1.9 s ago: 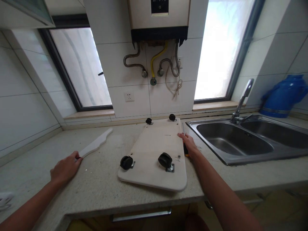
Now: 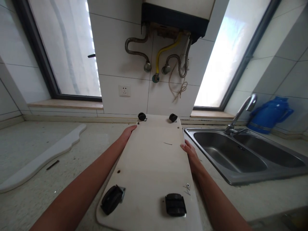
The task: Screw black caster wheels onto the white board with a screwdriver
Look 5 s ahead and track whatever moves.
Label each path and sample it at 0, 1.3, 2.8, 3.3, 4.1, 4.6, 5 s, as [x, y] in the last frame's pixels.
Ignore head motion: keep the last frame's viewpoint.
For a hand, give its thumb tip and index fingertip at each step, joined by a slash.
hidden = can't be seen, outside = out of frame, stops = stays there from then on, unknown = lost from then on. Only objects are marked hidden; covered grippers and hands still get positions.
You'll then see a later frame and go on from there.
white board with caster wheels: [152, 166] [151, 168] [153, 163] [152, 165] [146, 177] [142, 182] [142, 182]
yellow and black screwdriver: hidden hidden [185, 150] [184, 154] [168, 127] [108, 130] [98, 145]
black caster wheel: [112, 199] [112, 199] [104, 199] [99, 197] [77, 187] [76, 184] [75, 185]
small dark screw: hidden [120, 118] [46, 165] stops
left hand: [138, 123]/[140, 123] [123, 113]/[122, 114] [115, 197]/[113, 173] [110, 192]/[112, 175] [96, 175]/[99, 170] [96, 175]/[98, 172] [96, 175]/[97, 172]
right hand: [180, 141]/[177, 139] [176, 141]/[173, 141] [180, 140]/[178, 141] [178, 141]/[176, 143] [159, 125]/[167, 117] [94, 120]/[109, 117] [83, 134]/[99, 131]

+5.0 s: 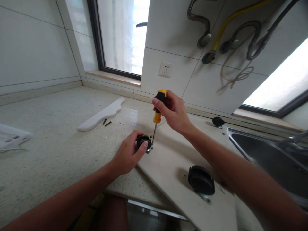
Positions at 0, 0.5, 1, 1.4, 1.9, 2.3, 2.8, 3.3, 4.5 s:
right hand: [151, 101]/[156, 102] [153, 101]/[157, 103] [151, 103]/[155, 102] [155, 103]/[154, 92] [157, 104]/[154, 91] [156, 103]/[156, 91] [160, 98]/[155, 86] [156, 104]/[160, 91] [158, 98]/[160, 92]

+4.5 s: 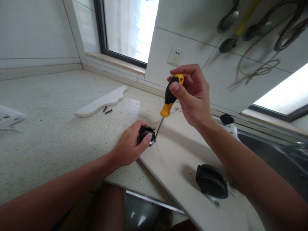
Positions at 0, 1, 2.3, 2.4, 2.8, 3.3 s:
yellow and black screwdriver: [167, 109] [166, 109] [166, 107] [168, 108] [171, 105] [173, 105]
left hand: [150, 133]/[148, 131] [153, 142]/[154, 130] [154, 139]/[156, 136] [154, 139]/[156, 135] [155, 138]/[156, 134] [152, 142]/[157, 136]
right hand: [172, 83]/[175, 75] [171, 86]/[169, 71] [175, 82]/[171, 63] [177, 80]/[170, 65] [179, 75]/[177, 53] [183, 74]/[182, 58]

